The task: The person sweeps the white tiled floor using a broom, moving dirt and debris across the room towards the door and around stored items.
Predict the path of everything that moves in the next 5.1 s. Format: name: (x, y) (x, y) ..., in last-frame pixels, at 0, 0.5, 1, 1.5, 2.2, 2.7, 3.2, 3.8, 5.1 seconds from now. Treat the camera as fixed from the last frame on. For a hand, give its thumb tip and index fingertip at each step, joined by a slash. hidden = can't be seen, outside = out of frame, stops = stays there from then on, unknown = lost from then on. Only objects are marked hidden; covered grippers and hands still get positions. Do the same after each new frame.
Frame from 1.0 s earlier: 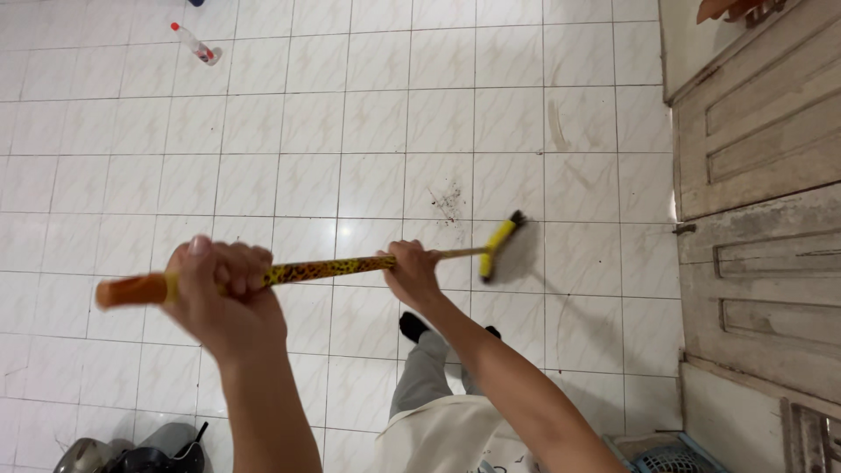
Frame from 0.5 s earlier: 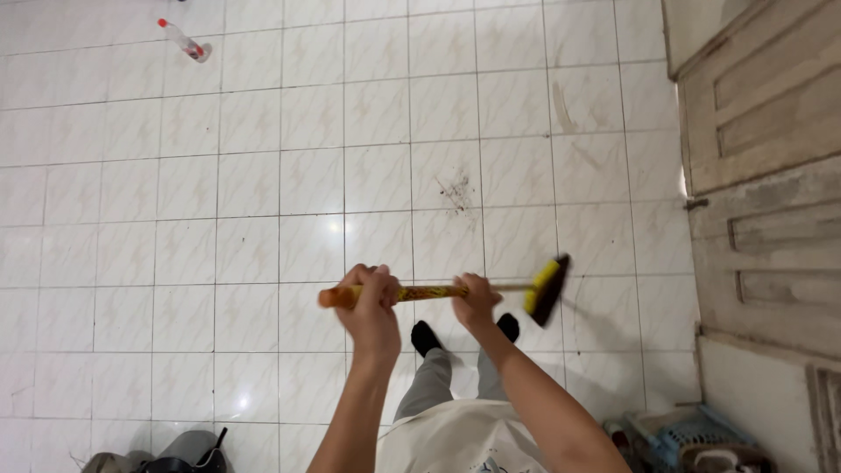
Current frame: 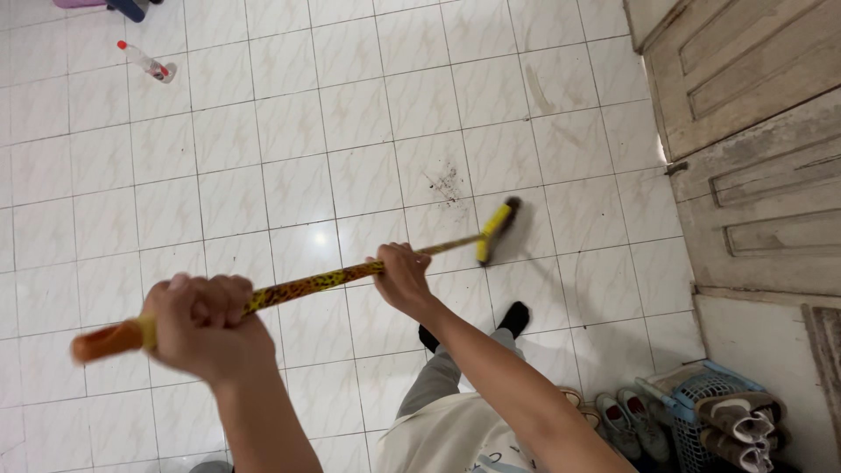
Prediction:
yellow broom with leopard-print handle: (376, 267) (377, 286) (453, 281) (399, 275) (374, 266) (356, 245) (404, 246) (466, 230) (772, 196)
left hand: (190, 286)/(186, 329) (289, 287)/(276, 326) (348, 250)/(349, 278) (339, 288)/(328, 324) (320, 252)/(301, 293) (191, 211)/(172, 258) (335, 245)/(330, 276) (364, 216)/(367, 244) (832, 210)/outside
right hand: (369, 261)/(383, 274) (382, 275)/(389, 289) (462, 283)/(462, 286) (395, 257)/(405, 273) (377, 249)/(388, 266) (356, 232)/(368, 246) (399, 234)/(410, 250) (467, 236)/(471, 239) (676, 220)/(676, 220)

